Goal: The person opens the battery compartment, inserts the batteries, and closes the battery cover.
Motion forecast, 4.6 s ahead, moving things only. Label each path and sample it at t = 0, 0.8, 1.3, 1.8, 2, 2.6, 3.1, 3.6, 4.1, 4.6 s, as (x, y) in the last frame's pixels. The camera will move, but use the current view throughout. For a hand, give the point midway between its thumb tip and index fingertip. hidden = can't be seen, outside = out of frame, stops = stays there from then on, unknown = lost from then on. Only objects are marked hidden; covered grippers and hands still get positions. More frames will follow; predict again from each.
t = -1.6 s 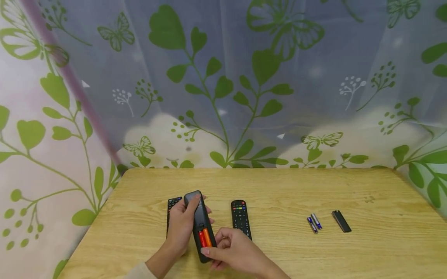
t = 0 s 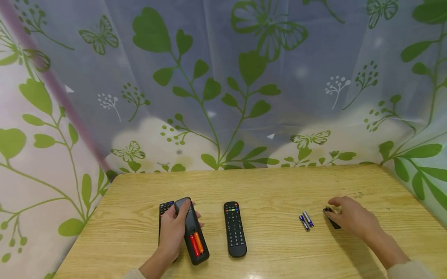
black battery cover: (332, 219) (330, 212) (281, 215) (208, 237) (197, 244) (195, 252) (194, 255) stops
right hand: (320, 206) (321, 209) (273, 203) (205, 223) (196, 229) (192, 233) stops

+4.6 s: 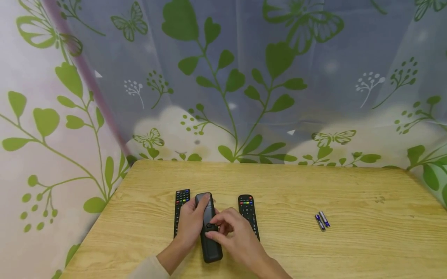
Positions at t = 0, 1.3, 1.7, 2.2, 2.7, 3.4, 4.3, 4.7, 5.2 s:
black remote with white buttons: (209, 226) (207, 216) (212, 215) (214, 207) (215, 214) (224, 221) (227, 225) (222, 221) (222, 221)
black battery cover: (212, 243) (208, 231) (212, 227) hidden hidden hidden hidden hidden hidden
left hand: (212, 194) (205, 190) (204, 188) (204, 190) (205, 193) (213, 206) (214, 203) (197, 192) (174, 196)
right hand: (210, 224) (205, 223) (209, 217) (213, 209) (215, 212) (222, 215) (226, 215) (219, 208) (197, 208)

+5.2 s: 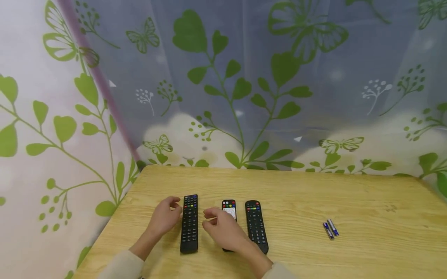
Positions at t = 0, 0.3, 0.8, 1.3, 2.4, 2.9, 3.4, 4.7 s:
long black remote: (190, 223) (190, 223) (187, 224) (189, 222) (197, 214) (197, 207) (197, 207) (195, 214)
left hand: (182, 200) (180, 208) (184, 211) (186, 208) (194, 193) (199, 188) stops
right hand: (203, 213) (196, 214) (193, 217) (196, 215) (203, 208) (199, 211) (197, 216) (194, 228)

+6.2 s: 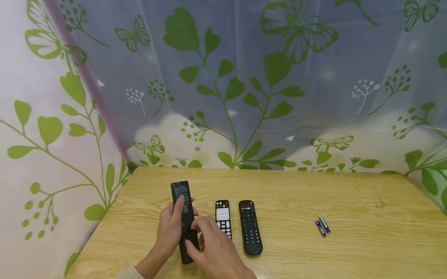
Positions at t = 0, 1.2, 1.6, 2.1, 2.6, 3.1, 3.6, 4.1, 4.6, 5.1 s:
black battery cover with tab: (191, 239) (250, 214) (289, 218) (294, 227) (295, 235) stops
blue and silver battery: (325, 225) (325, 225) (325, 225) (325, 225) (325, 225) (325, 225) (325, 221) (326, 221) (322, 211) (268, 217)
right hand: (190, 231) (246, 206) (281, 211) (288, 222) (289, 223) (319, 211) (317, 216) (321, 223) (314, 211) (264, 214)

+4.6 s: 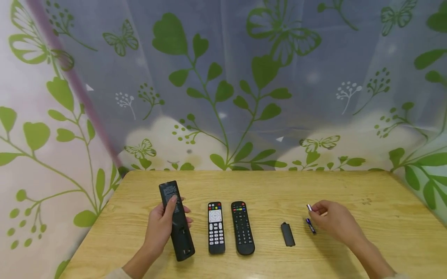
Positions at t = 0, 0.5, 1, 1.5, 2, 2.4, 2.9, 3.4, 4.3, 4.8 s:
long black remote: (178, 221) (178, 222) (178, 223) (176, 223) (177, 223) (175, 223) (172, 223) stops
blue and silver battery: (311, 209) (258, 216) (198, 240) (189, 246) (189, 243) (184, 242) (182, 242) (181, 239) stops
left hand: (182, 193) (182, 194) (182, 195) (180, 194) (181, 195) (178, 195) (176, 194) (174, 193) (171, 194) (175, 193)
right hand: (305, 210) (256, 214) (201, 237) (193, 244) (192, 242) (190, 242) (186, 244) stops

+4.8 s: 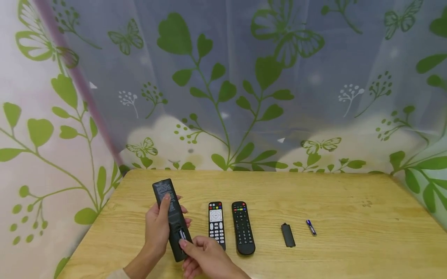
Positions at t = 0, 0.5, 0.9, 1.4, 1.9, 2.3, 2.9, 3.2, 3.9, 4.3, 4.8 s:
blue and silver battery: (183, 236) (183, 238) (186, 240) (183, 241) (184, 241) (183, 242) (185, 244) (184, 244) (187, 245) (185, 247) (186, 254)
blue and silver battery: (311, 227) (311, 227) (311, 227) (311, 227) (311, 227) (311, 228) (312, 225) (314, 225) (255, 216) (199, 233) (182, 242)
right hand: (184, 241) (184, 244) (186, 245) (223, 229) (289, 202) (303, 213) (304, 219) (306, 218) (253, 208) (200, 223) (183, 233)

